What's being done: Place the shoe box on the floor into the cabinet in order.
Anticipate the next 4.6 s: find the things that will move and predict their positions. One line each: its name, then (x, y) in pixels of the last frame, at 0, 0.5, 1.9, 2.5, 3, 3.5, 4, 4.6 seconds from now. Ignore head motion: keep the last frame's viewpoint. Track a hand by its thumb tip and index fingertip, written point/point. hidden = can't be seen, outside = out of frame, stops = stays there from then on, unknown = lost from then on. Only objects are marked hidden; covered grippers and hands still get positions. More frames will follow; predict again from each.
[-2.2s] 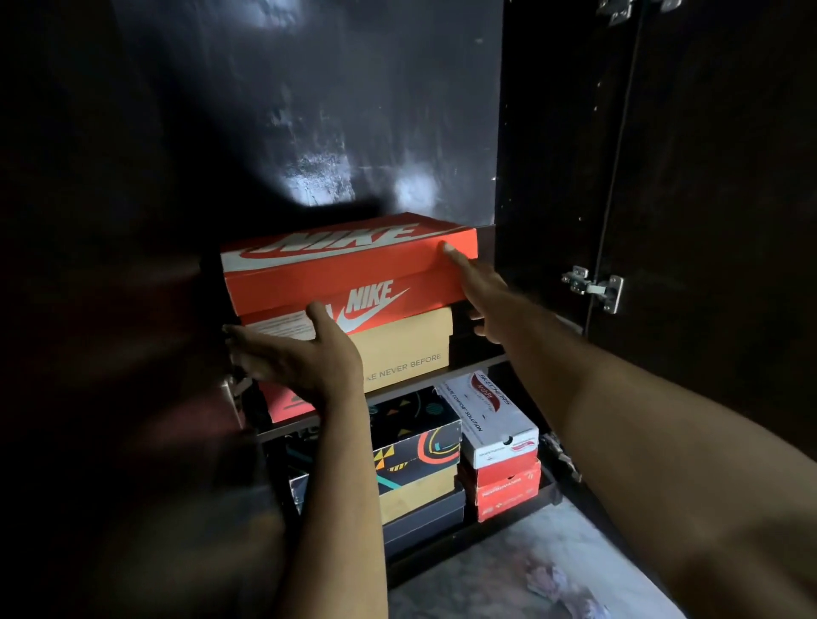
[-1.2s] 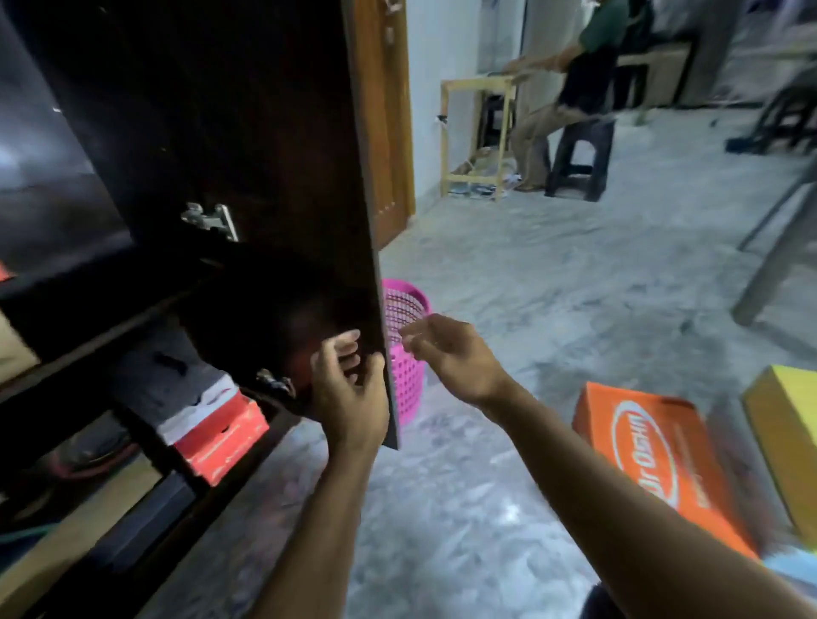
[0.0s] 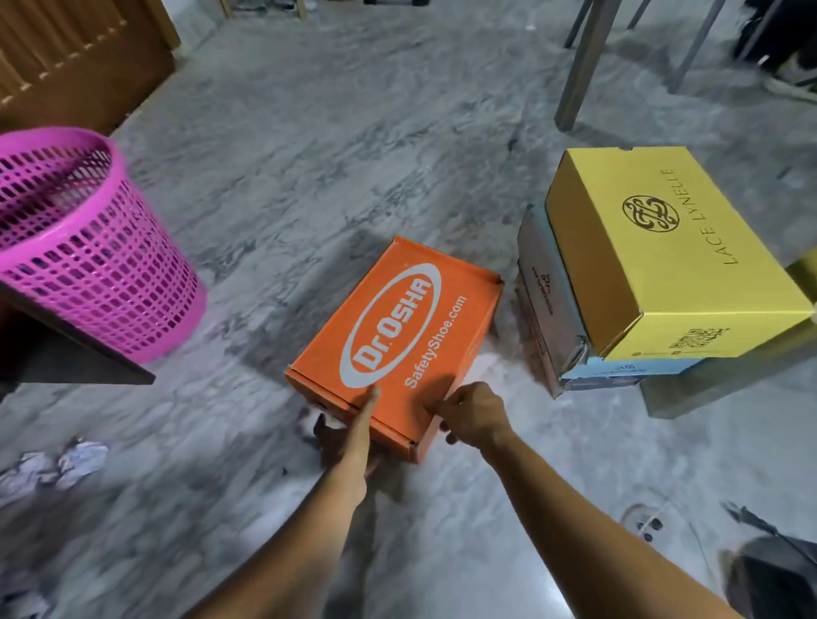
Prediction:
orange Dr.Osha shoe box: (398, 342) (387, 366) hidden hidden hidden hidden hidden hidden
yellow Lace Lynelle shoe box: (670, 249) (670, 249) (670, 249) (670, 249) (670, 249) (670, 249) (670, 249) (700, 232)
left hand: (372, 383)/(346, 403) (327, 398)/(315, 392) unknown
right hand: (427, 398)/(447, 414) (463, 314)/(482, 320) unknown

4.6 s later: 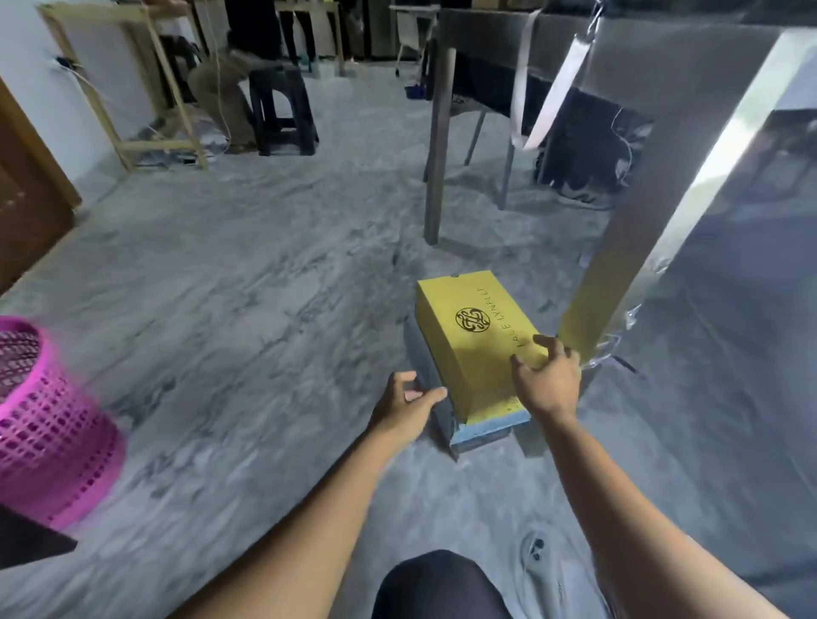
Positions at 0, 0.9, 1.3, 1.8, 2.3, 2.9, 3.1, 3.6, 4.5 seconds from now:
yellow Lace Lynelle shoe box: (479, 342) (373, 403) (98, 542) hidden hidden hidden hidden hidden hidden
left hand: (447, 385)/(419, 376) (284, 383)/(295, 402) outside/(42, 482) unknown
right hand: (512, 360)/(531, 345) (483, 334)/(491, 353) (267, 418)/(268, 414) outside unknown

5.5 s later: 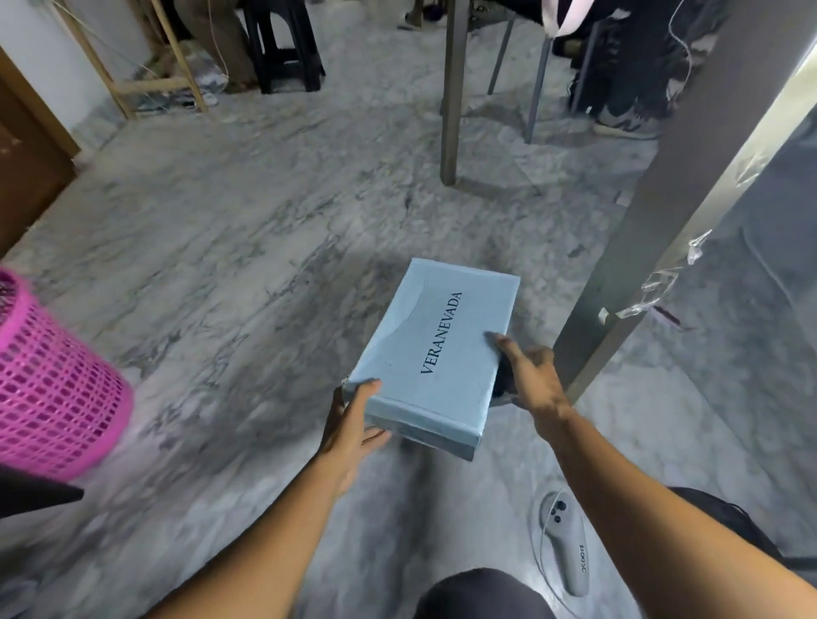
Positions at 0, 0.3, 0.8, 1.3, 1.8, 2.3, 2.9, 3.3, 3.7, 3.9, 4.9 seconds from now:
light blue Veranevada shoe box: (437, 351) (326, 371) outside hidden hidden hidden hidden hidden hidden hidden hidden
black Skechers shoe box: (503, 383) (503, 383) (503, 383) (503, 383) (503, 383) (503, 383) (503, 383) (503, 383) (503, 383) (469, 344) (336, 400)
left hand: (381, 383)/(370, 380) (239, 439)/(260, 423) outside unknown
right hand: (492, 331)/(512, 348) (395, 294)/(408, 294) outside unknown

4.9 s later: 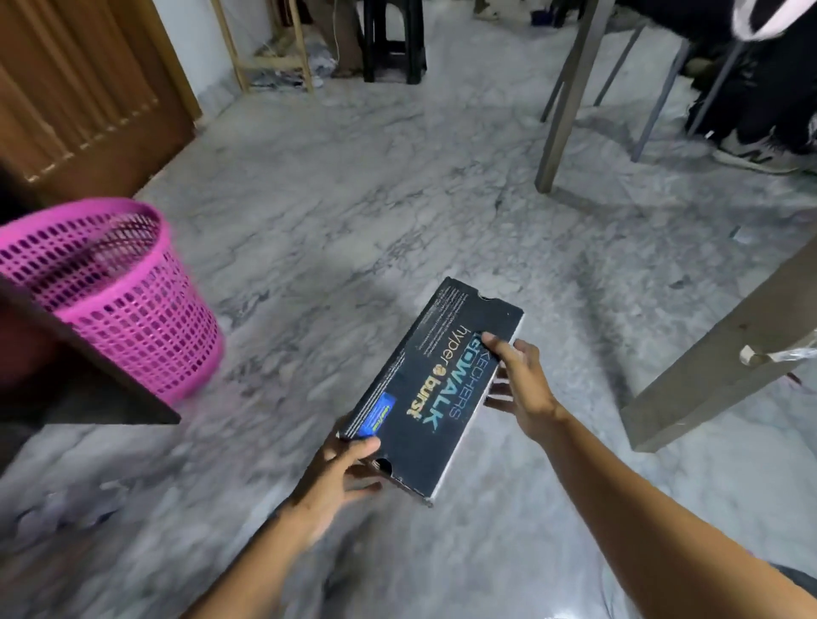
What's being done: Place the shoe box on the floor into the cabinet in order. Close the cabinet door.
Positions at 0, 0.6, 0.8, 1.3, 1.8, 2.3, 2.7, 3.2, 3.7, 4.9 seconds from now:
black Skechers shoe box: (434, 383) (5, 446) outside hidden hidden hidden hidden hidden hidden hidden
dark right cabinet door: (64, 376) (64, 376) (64, 376) (64, 376) (64, 376) (64, 376) outside outside hidden hidden
left hand: (382, 446)/(376, 426) outside outside unknown
right hand: (484, 336)/(500, 343) outside/(51, 221) outside unknown

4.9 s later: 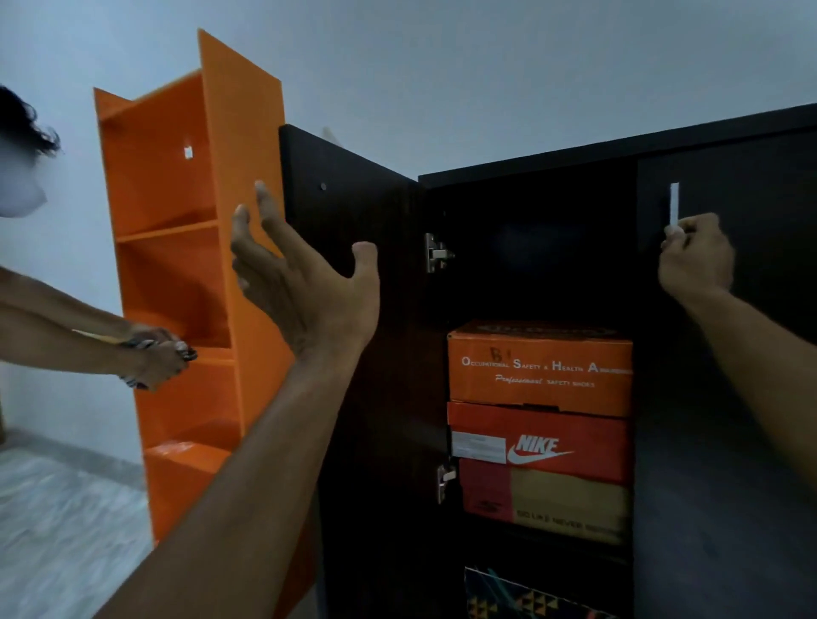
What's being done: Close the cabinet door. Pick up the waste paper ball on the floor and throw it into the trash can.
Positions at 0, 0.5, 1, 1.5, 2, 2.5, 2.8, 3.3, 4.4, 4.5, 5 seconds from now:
dark right cabinet door: (728, 396) (754, 400) (784, 408) (784, 436) (795, 433) outside stops
dark left cabinet door: (370, 396) (393, 363) (518, 377) (510, 380) (514, 375) outside stops
left hand: (361, 241)/(265, 193) (340, 215)/(360, 219) (560, 236)/(583, 248) (597, 248)/(602, 243) (612, 274)/(594, 249) (606, 431)/(604, 395) (634, 586)/(640, 551) outside outside outside outside
right hand: (673, 229)/(676, 229) (671, 228)/(673, 224) (675, 224)/(671, 226) (678, 226)/(672, 224) (678, 235)/(677, 232) (656, 376)/(658, 368) (660, 512)/(661, 505) outside outside outside outside

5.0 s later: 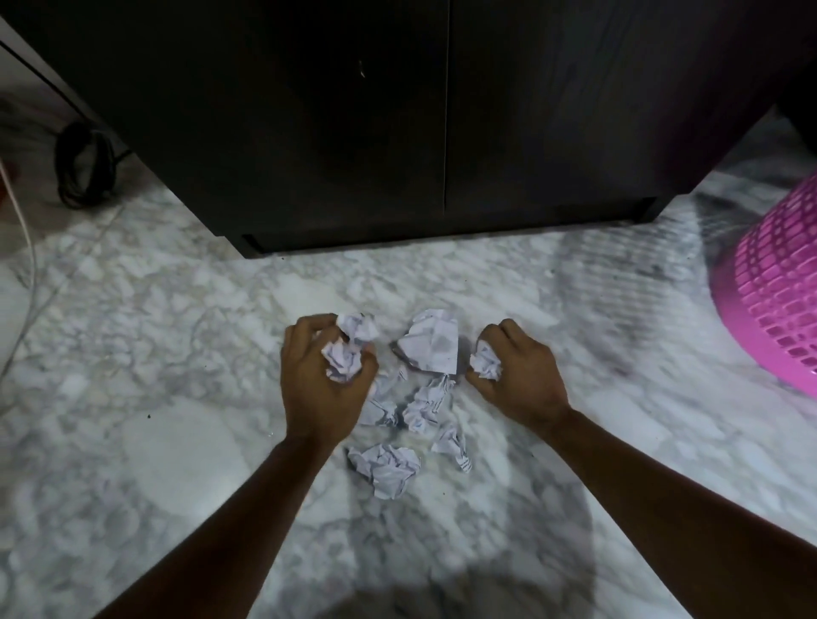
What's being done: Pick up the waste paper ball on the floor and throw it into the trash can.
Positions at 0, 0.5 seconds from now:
bunch of crumpled paper balls: (408, 383) (420, 414)
left hand: (366, 351)/(357, 338) (453, 454)/(416, 390)
right hand: (467, 368)/(485, 349) (409, 335)/(416, 305)

